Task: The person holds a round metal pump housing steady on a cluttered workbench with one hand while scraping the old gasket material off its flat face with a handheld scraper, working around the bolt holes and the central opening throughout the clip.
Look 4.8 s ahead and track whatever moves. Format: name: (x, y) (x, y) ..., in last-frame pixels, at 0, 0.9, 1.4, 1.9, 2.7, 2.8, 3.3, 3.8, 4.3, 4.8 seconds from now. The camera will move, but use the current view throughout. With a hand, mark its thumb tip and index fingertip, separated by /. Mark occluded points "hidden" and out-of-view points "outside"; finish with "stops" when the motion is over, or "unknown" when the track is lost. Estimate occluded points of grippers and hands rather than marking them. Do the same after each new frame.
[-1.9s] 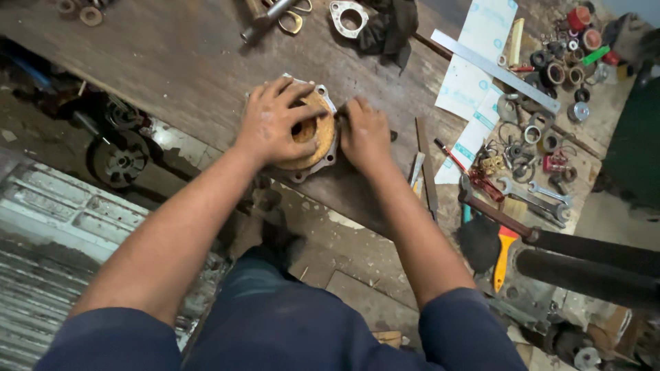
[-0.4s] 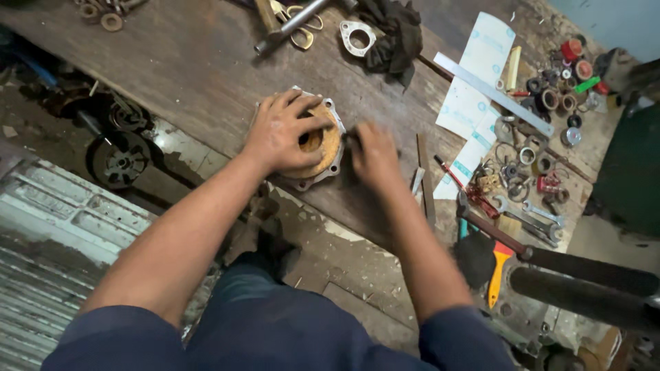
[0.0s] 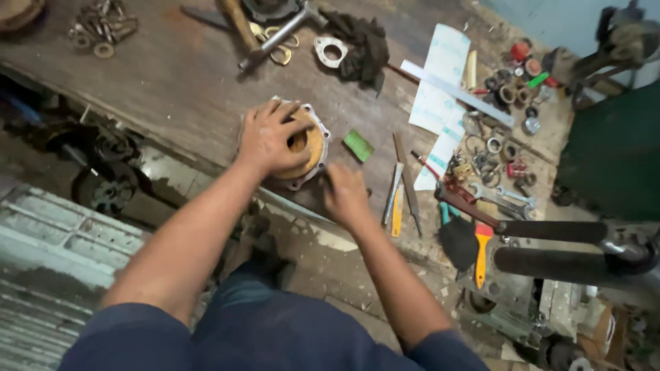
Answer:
small dark hand scraper: (326, 180) (339, 157) (337, 151) (337, 174) (336, 176) (336, 171) (338, 163) (337, 168) stops
right hand: (327, 177)/(331, 166) (339, 158)/(349, 143) (336, 160)/(345, 149) (334, 176)/(346, 154) (335, 176)/(344, 162) (336, 174)/(344, 161) (335, 173)/(341, 165) (335, 170)/(346, 161) stops

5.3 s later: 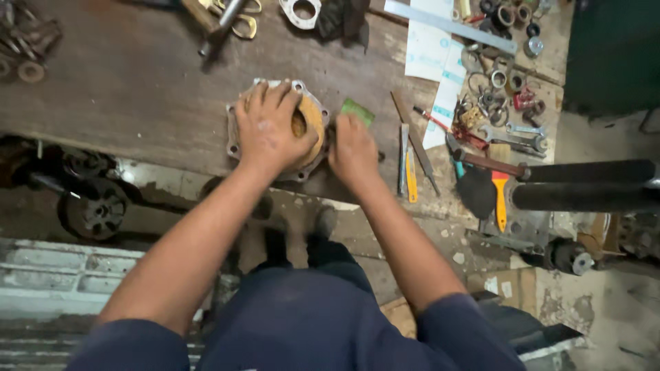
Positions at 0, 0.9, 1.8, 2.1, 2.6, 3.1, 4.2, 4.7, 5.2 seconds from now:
small dark hand scraper: (333, 131) (337, 146) (338, 121) (337, 116) (335, 113) (357, 139) (327, 125) (333, 138) (333, 134)
right hand: (336, 144)/(341, 121) (334, 145)/(339, 131) (339, 136)/(345, 119) (336, 126)/(345, 114) (333, 121)/(342, 115) (354, 140)/(358, 134) (325, 129)/(328, 112) (333, 142)/(333, 122) (331, 142)/(337, 130)

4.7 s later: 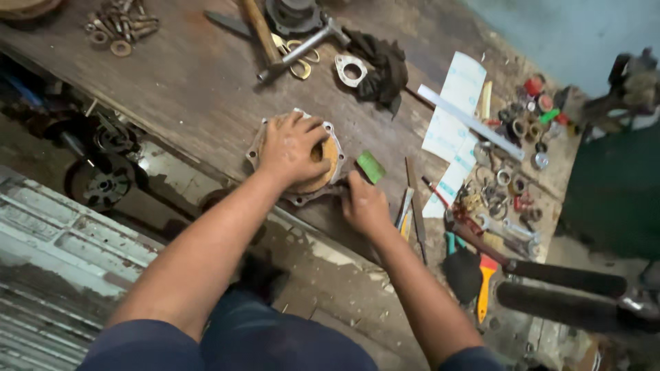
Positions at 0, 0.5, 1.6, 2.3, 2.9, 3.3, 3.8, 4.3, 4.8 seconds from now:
small dark hand scraper: (345, 185) (347, 182) (384, 193) (354, 186) (351, 193) (351, 196) (360, 206) (352, 192) (349, 199)
left hand: (327, 165)/(325, 133) (330, 164)/(327, 133) (340, 160)/(330, 127) (335, 173)/(330, 137) (335, 176)/(327, 139) (336, 176)/(329, 139) (332, 178)/(335, 143) stops
right hand: (345, 190)/(350, 172) (343, 188)/(351, 180) (368, 192)/(374, 187) (353, 190)/(365, 176) (351, 193)/(362, 182) (353, 195)/(365, 185) (354, 201)/(363, 196) (352, 191)/(361, 182) (349, 196)/(357, 189)

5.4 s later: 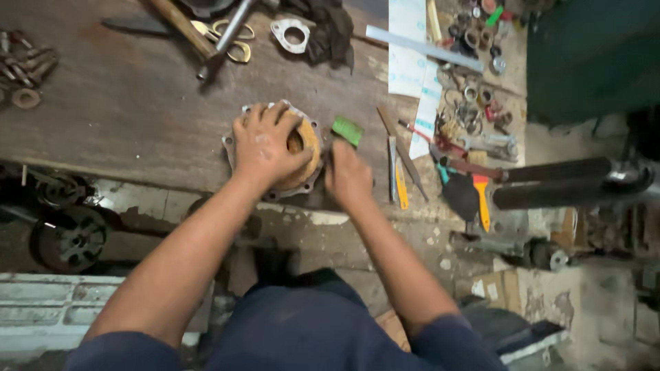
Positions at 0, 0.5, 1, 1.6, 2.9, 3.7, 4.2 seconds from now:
small dark hand scraper: (329, 154) (330, 166) (331, 162) (335, 146) (320, 141) (325, 144) (335, 139)
left hand: (308, 155)/(297, 119) (308, 152)/(297, 117) (308, 152)/(293, 116) (309, 140)/(284, 112) (302, 137)/(276, 108) (307, 138)/(280, 108) (314, 132)/(305, 104)
right hand: (329, 161)/(335, 152) (329, 169)/(336, 150) (330, 164)/(337, 148) (335, 149)/(340, 135) (322, 151)/(326, 136) (326, 153)/(331, 135) (337, 153)/(343, 133)

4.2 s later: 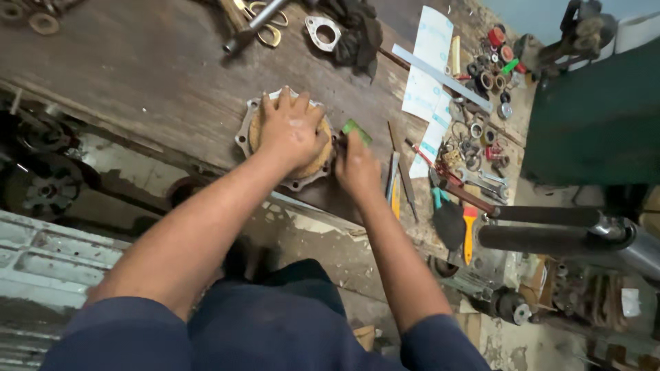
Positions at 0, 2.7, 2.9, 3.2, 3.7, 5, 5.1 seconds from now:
round metal pump housing: (287, 138) (278, 123) (281, 122) (284, 132) (288, 138) stops
left hand: (324, 133)/(322, 105) (334, 117)/(327, 89) (323, 117)/(317, 103) (323, 127)/(317, 104) (325, 135)/(319, 103) stops

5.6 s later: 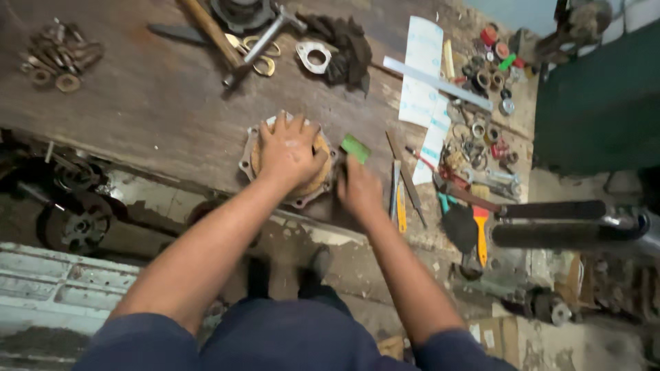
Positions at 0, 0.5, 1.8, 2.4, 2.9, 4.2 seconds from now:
small dark hand scraper: (342, 168) (340, 164) (358, 171) (338, 165) (337, 175) (338, 158)
left hand: (325, 155)/(315, 126) (324, 155)/(314, 127) (319, 162)/(308, 124) (319, 162)/(313, 131) (315, 164)/(309, 136) (319, 153)/(305, 128)
right hand: (339, 166)/(348, 157) (339, 164)/(347, 147) (350, 170)/(360, 162) (338, 170)/(342, 152) (337, 175)/(340, 160) (334, 158)/(341, 143)

